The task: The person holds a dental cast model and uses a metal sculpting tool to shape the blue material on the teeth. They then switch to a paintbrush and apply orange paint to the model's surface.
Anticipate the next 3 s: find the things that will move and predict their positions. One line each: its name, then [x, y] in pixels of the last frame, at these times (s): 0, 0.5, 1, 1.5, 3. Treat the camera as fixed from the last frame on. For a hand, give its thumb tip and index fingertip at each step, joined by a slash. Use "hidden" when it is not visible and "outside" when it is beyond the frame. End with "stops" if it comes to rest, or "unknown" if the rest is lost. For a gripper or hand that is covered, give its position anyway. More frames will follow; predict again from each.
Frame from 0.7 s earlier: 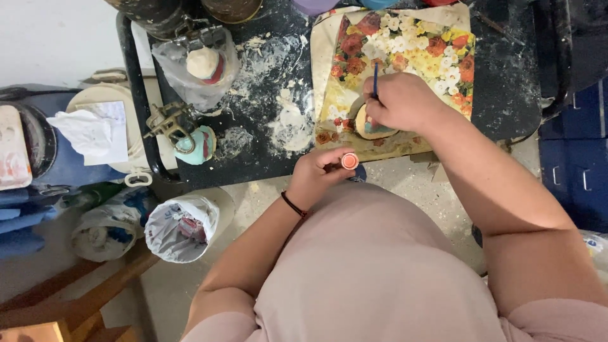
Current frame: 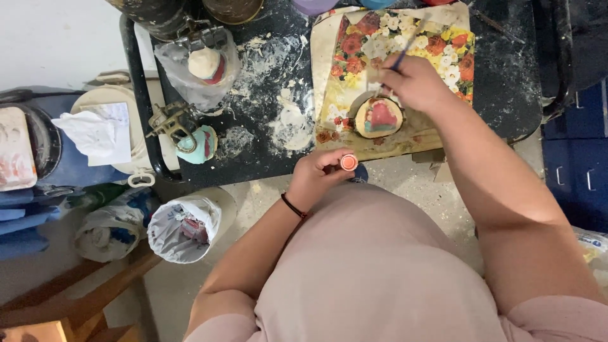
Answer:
blue-handled paintbrush: [399, 60] [445, 115] [398, 129] [405, 132] [441, 122]
small orange paint jar: [349, 162] [352, 162] [353, 163] [350, 163] [313, 134]
left hand: [352, 174]/[353, 153] [360, 168]/[358, 145] [358, 170]/[358, 148] [354, 170]/[357, 149] [319, 142]/[312, 128]
right hand: [376, 72]/[375, 82] [424, 113]/[420, 119] [369, 124]/[369, 123] [381, 125]/[378, 129] [427, 117]/[421, 116]

